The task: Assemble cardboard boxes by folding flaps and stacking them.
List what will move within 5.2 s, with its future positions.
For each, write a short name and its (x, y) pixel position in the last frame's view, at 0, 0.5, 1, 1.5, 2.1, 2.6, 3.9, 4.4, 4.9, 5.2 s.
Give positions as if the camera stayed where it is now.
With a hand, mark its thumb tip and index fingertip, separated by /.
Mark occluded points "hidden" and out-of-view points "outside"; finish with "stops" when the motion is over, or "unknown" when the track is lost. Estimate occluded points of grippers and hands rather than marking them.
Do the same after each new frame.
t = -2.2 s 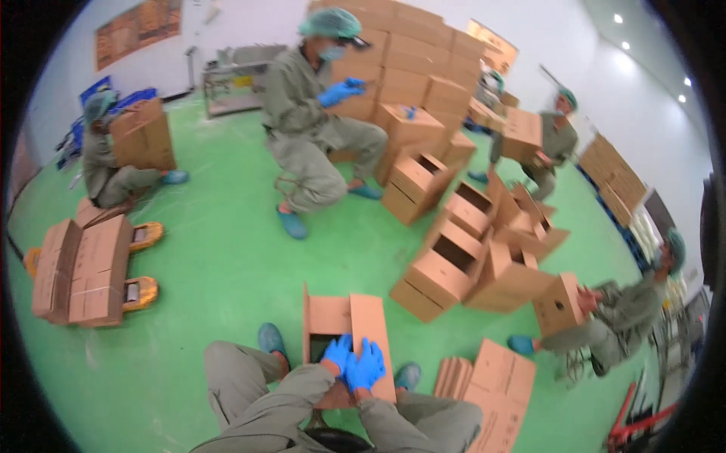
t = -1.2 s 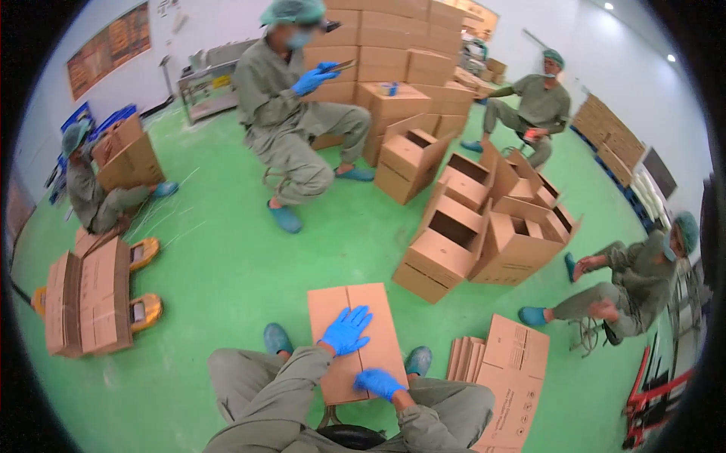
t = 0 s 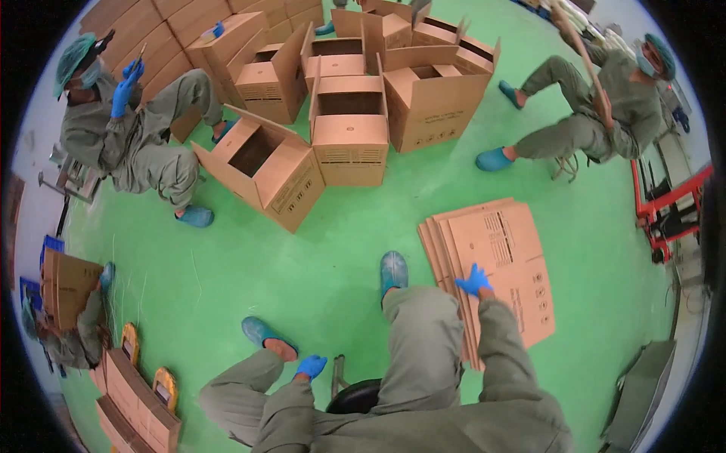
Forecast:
brown cardboard box: (501, 270) (490, 281) (482, 257) (162, 303) (250, 349) (319, 303) (304, 307) (292, 317) (307, 302) (314, 246)
left hand: (329, 359)/(321, 359) (338, 335)/(331, 333) (351, 300)/(349, 296) (241, 282)/(232, 261) (261, 286)/(254, 288) (316, 347)/(295, 333) (336, 306)/(323, 289) (285, 319)/(253, 290) (330, 279)/(311, 256) (376, 283)/(364, 254)
right hand: (456, 281)/(478, 262) (461, 326)/(468, 311) (524, 285)/(521, 257) (320, 314)/(277, 287) (309, 329)/(305, 303) (374, 226)/(371, 207) (344, 263)/(343, 250) (314, 298)/(319, 280) (334, 363)/(340, 364) (318, 317)/(314, 304)

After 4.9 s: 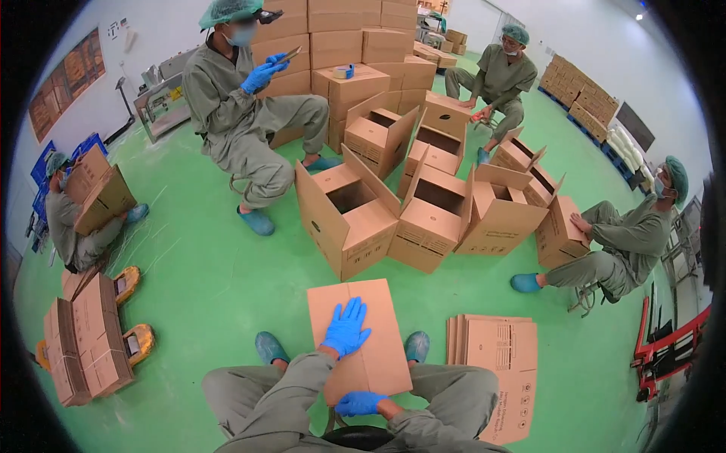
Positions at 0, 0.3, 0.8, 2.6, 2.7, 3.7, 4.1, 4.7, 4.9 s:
brown cardboard box: (357, 340) (382, 296) (449, 243) stops
brown cardboard box: (501, 374) (501, 374) (501, 374) (328, 256) (323, 268) (375, 336) (355, 329) (352, 333) (348, 337)
left hand: (373, 331)/(365, 306) (417, 346)/(414, 321) (329, 361)/(327, 351) (359, 300)/(344, 278) (348, 300)/(336, 283) (327, 378)/(322, 358) (365, 368)/(356, 365) (362, 318)/(358, 263) (367, 375)/(360, 323)
right hand: (341, 403)/(343, 406) (344, 358)/(343, 347) (458, 295)/(461, 292) (405, 335)/(409, 301) (385, 337)/(387, 303) (419, 306)/(423, 285) (400, 316)/(405, 295) (398, 320)/(401, 304) (392, 323)/(396, 305)

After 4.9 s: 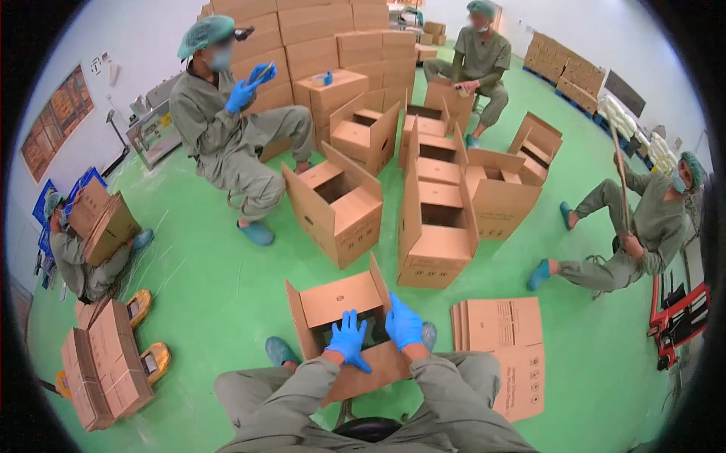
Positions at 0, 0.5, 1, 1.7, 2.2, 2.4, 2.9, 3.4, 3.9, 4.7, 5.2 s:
brown cardboard box: (349, 331) (342, 336) (393, 321) (421, 258) stops
brown cardboard box: (506, 353) (506, 353) (506, 353) (506, 353) (516, 340) (507, 344) (508, 351) (511, 346) (525, 340) outside (278, 391)
left hand: (372, 367)/(361, 317) (301, 325)/(274, 299) (408, 307)/(404, 284) (379, 332)/(367, 308) (326, 397)/(315, 393) (333, 386)/(323, 384) (350, 378)/(342, 373) (343, 396)/(336, 395) (363, 381)/(358, 380) (331, 314)/(303, 297) (325, 314)/(307, 309)
right hand: (391, 313)/(393, 296) (350, 333)/(358, 319) (375, 386)/(375, 394) (415, 315)/(414, 308) (466, 362)/(487, 350) (456, 386)/(487, 372) (478, 388)/(486, 377) (460, 385)/(491, 370) (498, 381)/(509, 366) (364, 351)/(359, 318) (349, 368)/(352, 345)

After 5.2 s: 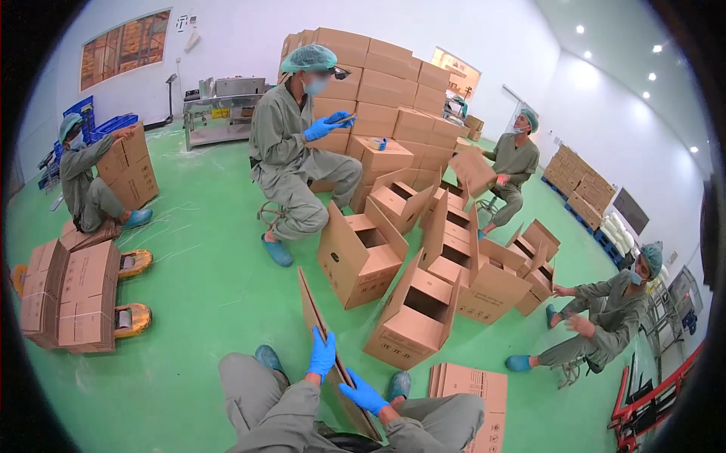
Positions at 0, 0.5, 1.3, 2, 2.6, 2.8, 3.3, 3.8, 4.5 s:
brown cardboard box: (335, 357) (360, 355) (341, 356) (346, 367) (342, 365) (339, 368) (343, 359) (340, 362) (329, 328)
left hand: (333, 335)/(315, 327) (330, 385)/(321, 363) (358, 366)/(356, 334) (352, 388)/(349, 360) (355, 352)/(344, 330) (351, 356)/(344, 334) (350, 392)/(346, 369) (333, 383)/(301, 363) (333, 342)/(332, 348)
right hand: (342, 386)/(348, 368) (394, 342)/(398, 333) (379, 347)/(383, 342) (363, 360)/(370, 350) (377, 362)/(368, 358) (359, 395)/(355, 400) (341, 407)/(340, 407) (341, 408)/(346, 406) (419, 384)/(418, 371)

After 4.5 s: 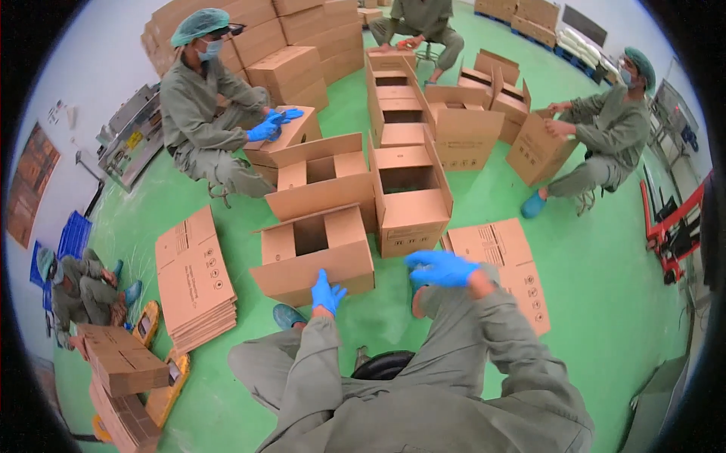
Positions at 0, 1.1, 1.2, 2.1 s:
brown cardboard box: (315, 255) (300, 226) stops
brown cardboard box: (503, 275) (500, 294) (493, 290) (524, 125)
left hand: (323, 268)/(329, 272) (325, 274)/(320, 274) (319, 283)/(312, 281) (381, 297)/(378, 284)
right hand: (417, 274)/(412, 258) (481, 326)/(490, 306) (476, 322)/(480, 303) (599, 279)/(616, 246)

